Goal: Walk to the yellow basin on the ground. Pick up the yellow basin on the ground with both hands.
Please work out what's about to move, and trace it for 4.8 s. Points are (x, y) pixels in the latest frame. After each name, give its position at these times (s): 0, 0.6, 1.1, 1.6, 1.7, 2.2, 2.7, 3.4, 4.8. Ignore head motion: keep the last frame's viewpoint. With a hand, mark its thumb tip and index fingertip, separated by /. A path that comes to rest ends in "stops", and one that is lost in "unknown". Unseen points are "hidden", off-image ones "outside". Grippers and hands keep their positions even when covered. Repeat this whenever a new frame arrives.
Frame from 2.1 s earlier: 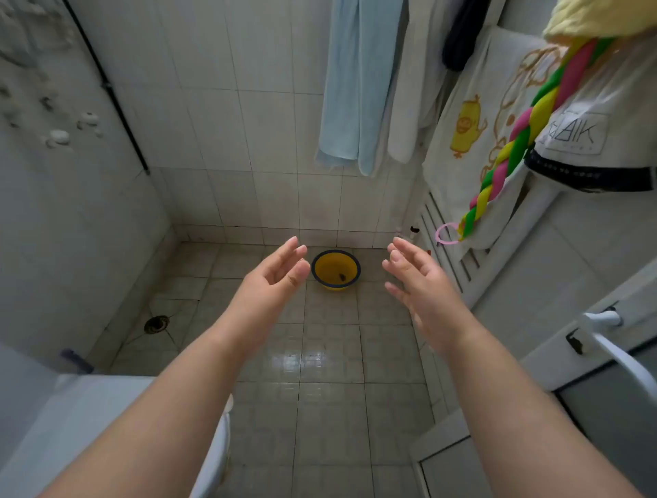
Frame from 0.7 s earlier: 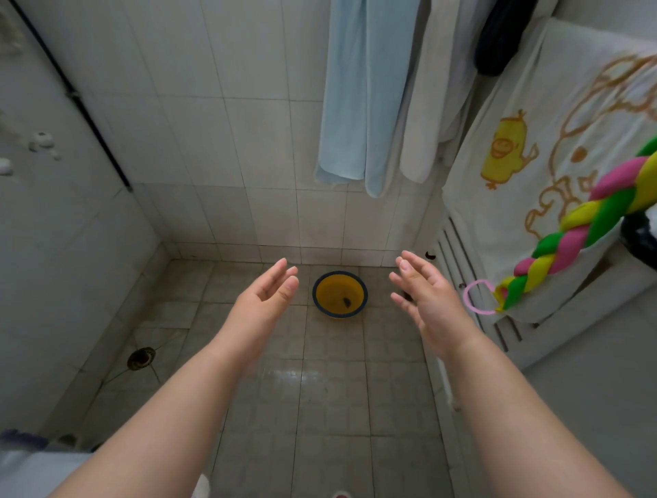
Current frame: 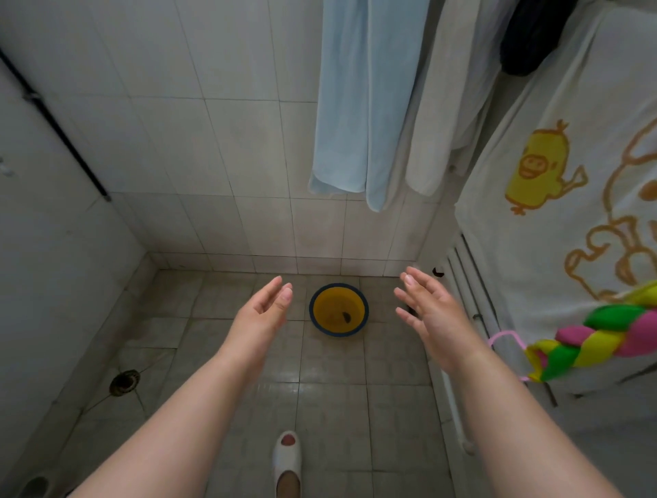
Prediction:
yellow basin with blue rim: (339, 310) (339, 310) (339, 310) (339, 310) (339, 310) (339, 310) (339, 310) (338, 312) (327, 258)
left hand: (293, 287)/(284, 271) (279, 217)/(276, 215) (303, 223)/(296, 224) (316, 239)/(309, 240) (315, 245)/(308, 247) (315, 269)/(309, 270) (316, 295)/(310, 295) (314, 301)/(311, 302) (292, 246)/(293, 251)
right hand: (406, 276)/(407, 263) (361, 218)/(367, 216) (375, 216)/(377, 217) (374, 235)/(375, 238) (371, 245)/(372, 248) (366, 279)/(370, 282) (360, 302)/(368, 304) (367, 304)/(365, 313) (361, 243)/(358, 251)

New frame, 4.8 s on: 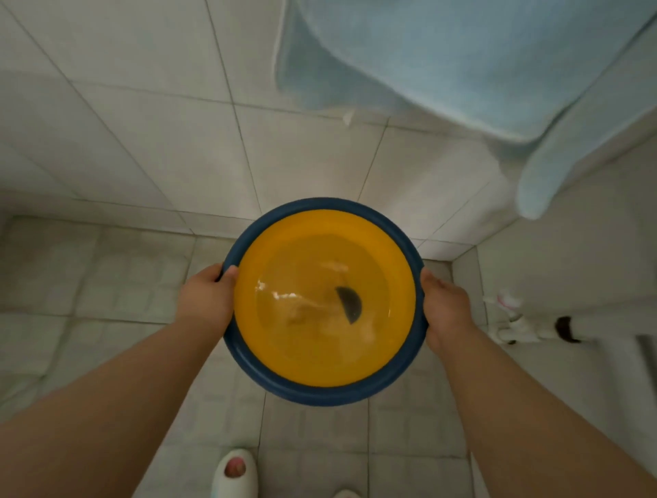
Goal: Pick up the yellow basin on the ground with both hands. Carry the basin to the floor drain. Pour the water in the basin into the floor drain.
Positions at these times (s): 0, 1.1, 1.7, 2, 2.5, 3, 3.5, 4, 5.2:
yellow basin with blue rim: (324, 301) (19, 320) outside outside outside outside outside outside outside
left hand: (231, 263)/(235, 269) outside outside outside unknown
right hand: (421, 267)/(410, 291) (213, 170)/(221, 230) outside/(5, 190) outside outside outside outside outside outside

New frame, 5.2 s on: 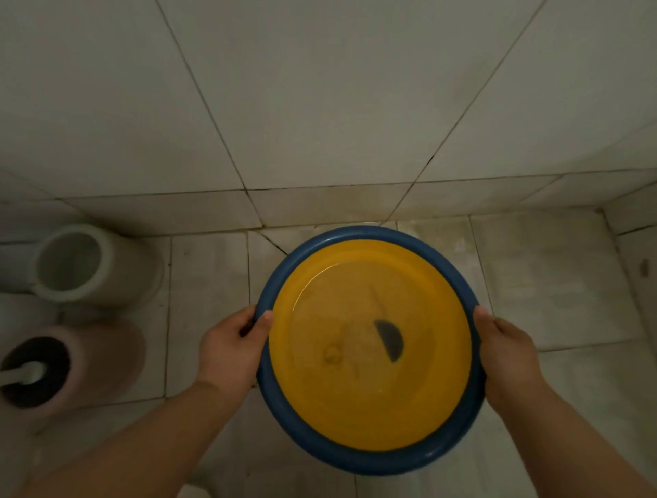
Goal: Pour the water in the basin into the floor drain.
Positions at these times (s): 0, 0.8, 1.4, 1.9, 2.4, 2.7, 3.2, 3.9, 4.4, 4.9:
yellow basin with blue rim: (371, 349) (370, 366) (375, 386) (374, 385) (376, 385) (382, 384) (390, 387) (391, 389) (393, 390) (398, 392)
left hand: (270, 308)/(281, 306) (279, 323)/(281, 313) (283, 344)/(286, 328) (278, 347)/(281, 334) (280, 350)/(286, 341) (286, 349)/(291, 340) (294, 350)/(300, 338) (294, 352)/(300, 340) (296, 353)/(302, 342) (302, 354)/(307, 342)
right hand: (474, 303)/(458, 322) (461, 303)/(448, 309) (461, 321)/(444, 325) (454, 314)/(439, 317) (452, 314)/(438, 320) (455, 315)/(442, 317) (465, 319)/(451, 321) (466, 321)/(454, 323) (467, 321)/(459, 325) (473, 324)/(463, 326)

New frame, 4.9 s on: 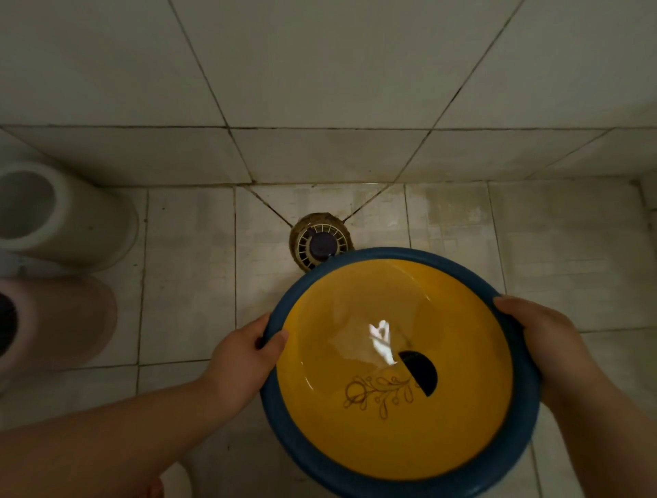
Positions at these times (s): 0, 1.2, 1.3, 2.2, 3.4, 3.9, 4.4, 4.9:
right hand: (492, 299)/(480, 301) (492, 298)/(480, 300) (491, 298)/(478, 300) (485, 291)/(477, 291) (481, 284)/(470, 283) (483, 285)/(472, 285) (492, 287)/(483, 287) (504, 289)/(492, 289)

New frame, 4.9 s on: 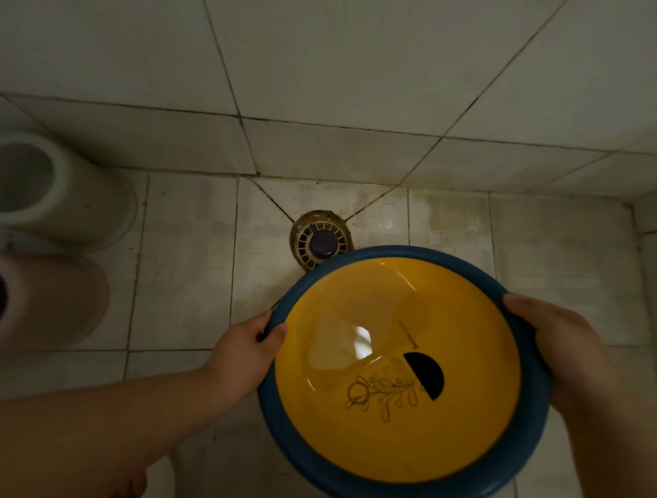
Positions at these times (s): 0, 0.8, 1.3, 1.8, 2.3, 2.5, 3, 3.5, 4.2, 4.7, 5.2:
right hand: (503, 299)/(491, 299) (502, 295)/(492, 299) (506, 292)/(493, 295) (503, 288)/(492, 291) (504, 290)/(489, 294) (506, 290)/(490, 293) (509, 289)/(492, 294) (510, 286)/(492, 291) (511, 278)/(490, 286) (510, 277)/(490, 282) (509, 274)/(488, 281)

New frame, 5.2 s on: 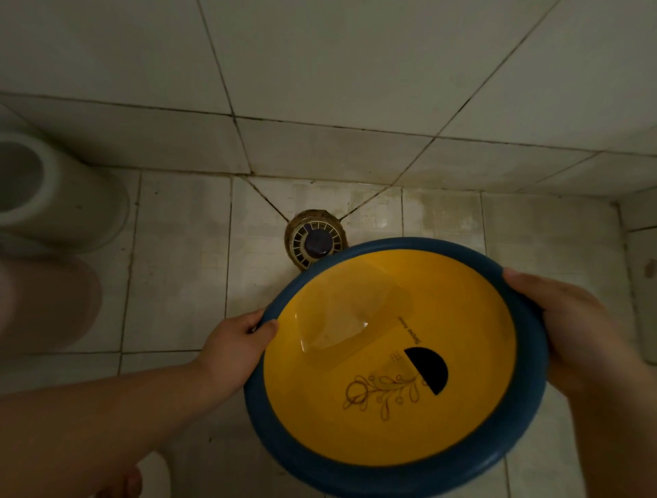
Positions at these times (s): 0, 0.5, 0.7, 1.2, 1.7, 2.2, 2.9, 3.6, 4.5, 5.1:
yellow basin with blue rim: (394, 363) (392, 363) (391, 360) (390, 353) (390, 350) (394, 353) (394, 340) (393, 332) (391, 328) (387, 329)
left hand: (279, 313)/(289, 307) (280, 314)/(290, 312) (279, 314)/(290, 313) (277, 311)/(289, 314) (277, 310)/(289, 316) (281, 313)/(293, 320) (284, 303)/(295, 311) (286, 298)/(295, 307) (289, 298)/(292, 309) (289, 299)/(291, 312)
right hand: (500, 273)/(481, 279) (500, 270)/(478, 277) (498, 269)/(473, 276) (494, 259)/(470, 273) (511, 266)/(467, 276) (515, 262)/(521, 303) (520, 248)/(543, 288) (520, 237)/(539, 268) (528, 232)/(538, 261) (523, 226)/(530, 255)

